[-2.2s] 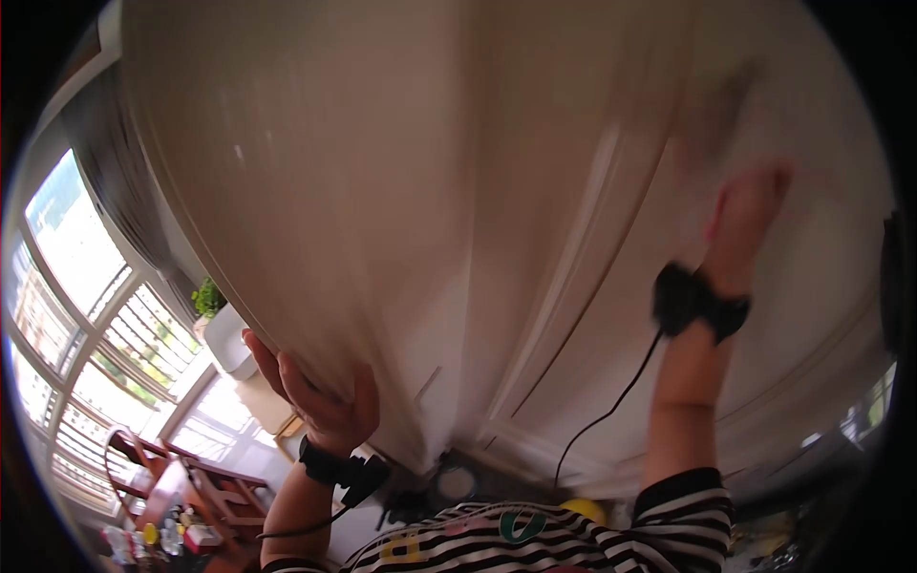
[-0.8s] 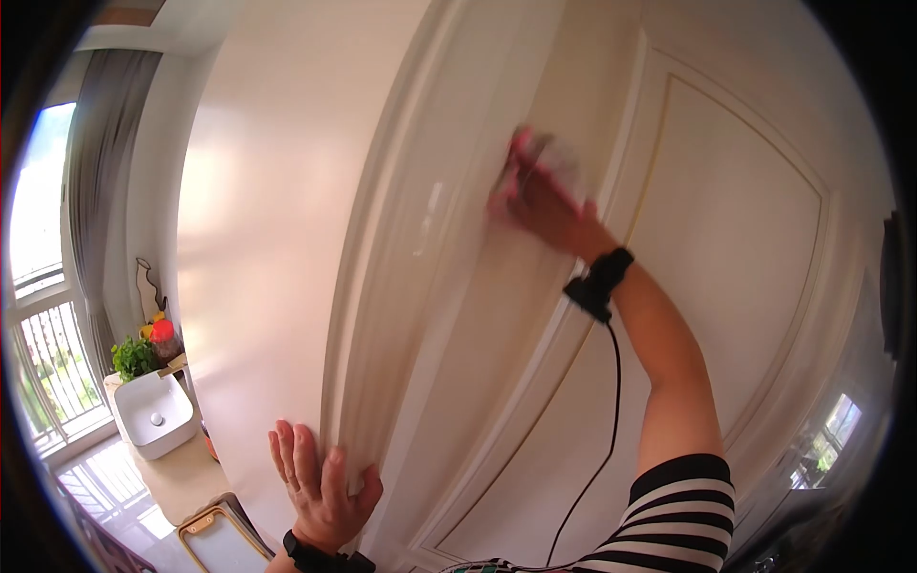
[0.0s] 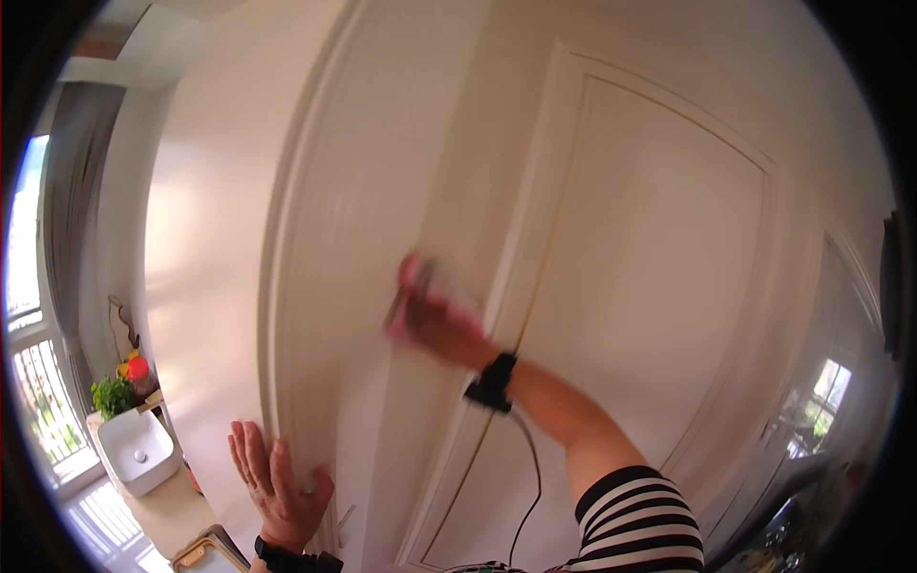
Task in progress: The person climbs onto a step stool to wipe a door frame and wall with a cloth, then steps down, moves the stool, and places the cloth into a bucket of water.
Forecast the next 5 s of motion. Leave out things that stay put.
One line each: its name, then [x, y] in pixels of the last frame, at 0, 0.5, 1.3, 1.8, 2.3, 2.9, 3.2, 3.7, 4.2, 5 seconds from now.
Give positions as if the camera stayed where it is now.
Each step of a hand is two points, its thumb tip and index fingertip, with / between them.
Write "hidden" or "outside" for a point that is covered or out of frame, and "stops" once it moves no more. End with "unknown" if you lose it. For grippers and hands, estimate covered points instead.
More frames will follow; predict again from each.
white cloth with pink edging: [427, 298] [561, 201] [542, 325] [576, 485] [699, 447] [784, 398] [728, 499] [809, 353] [685, 546] outside
left hand: [308, 467]/[278, 436] [301, 463]/[264, 429] [307, 455]/[259, 428] [335, 458]/[265, 428] unknown
right hand: [416, 298]/[403, 283] [531, 221]/[535, 186] [518, 345]/[519, 321] [565, 485]/[561, 470] unknown

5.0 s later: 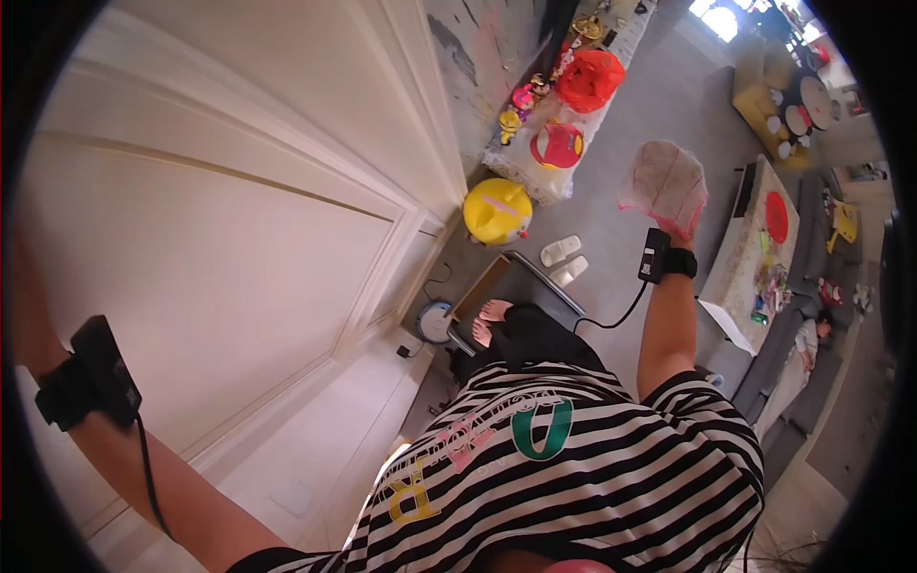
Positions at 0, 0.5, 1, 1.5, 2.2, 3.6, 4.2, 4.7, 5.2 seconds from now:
white cloth with pink edging: [665, 186] [678, 237] [648, 208] [668, 222] [568, 99] hidden hidden hidden hidden
right hand: [688, 179]/[668, 160] [718, 233]/[697, 205] [688, 201]/[666, 175] [703, 223]/[687, 197] [579, 97]/[566, 71] unknown

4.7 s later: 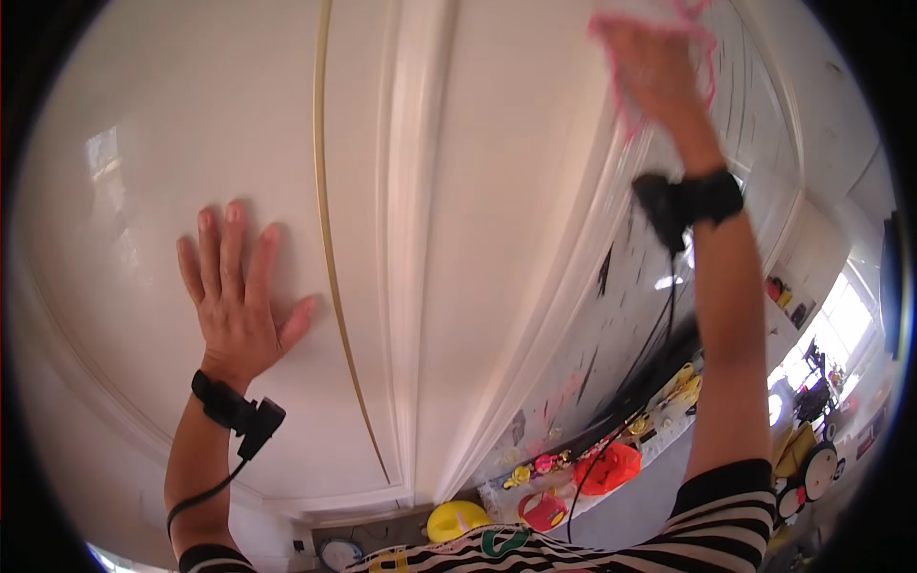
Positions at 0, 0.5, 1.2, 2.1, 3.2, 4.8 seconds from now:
white cloth with pink edging: [655, 57] [611, 8] [529, 126] [461, 495] [439, 525] outside
left hand: [306, 289]/[272, 221] [382, 171]/[351, 78] [383, 172]/[349, 80] [344, 190]/[330, 130] [445, 522]/[450, 497] [310, 298]/[278, 235]
right hand: [617, 42]/[608, 21] outside [454, 156]/[494, 60] [467, 479]/[452, 475] [446, 516]/[443, 485] outside

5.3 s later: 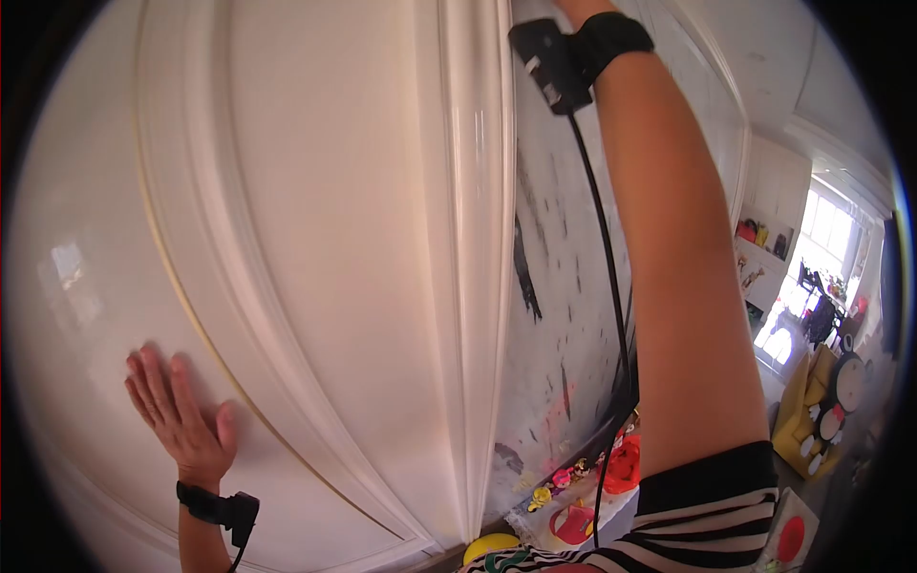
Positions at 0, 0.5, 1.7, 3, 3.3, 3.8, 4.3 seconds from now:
white cloth with pink edging: [601, 224] [634, 300] [599, 377] [540, 433] [618, 346] [611, 32] [637, 32]

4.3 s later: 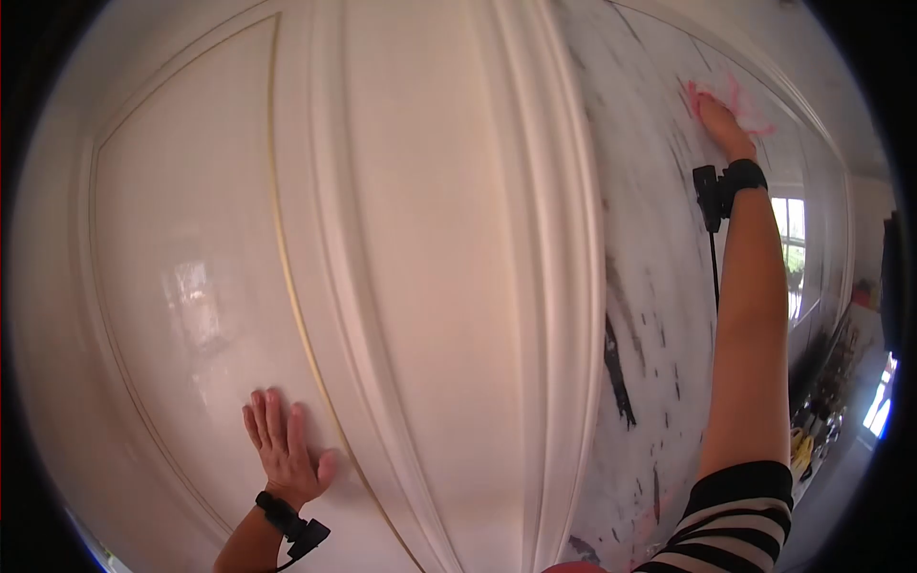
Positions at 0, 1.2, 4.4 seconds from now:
white cloth with pink edging: [721, 105] [592, 521] hidden
right hand: [677, 69]/[673, 68] [566, 538]/[565, 525] [701, 461]/[697, 454]

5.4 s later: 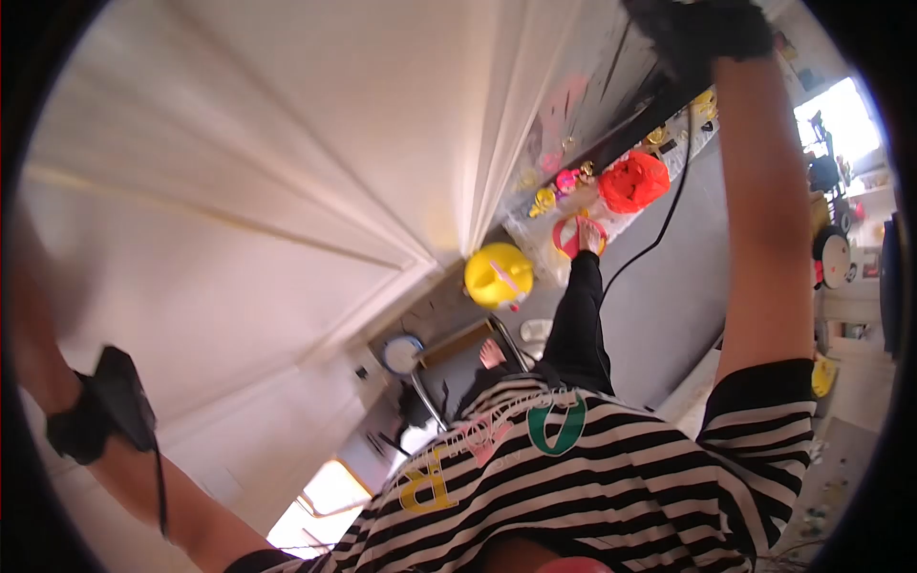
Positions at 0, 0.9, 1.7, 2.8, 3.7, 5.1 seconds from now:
white cloth with pink edging: hidden outside [496, 181] [499, 168] [530, 150] [515, 169]
right hand: outside outside [473, 174]/[481, 166] [480, 167]/[477, 172] [552, 134]/[541, 133] [471, 179]/[477, 169]

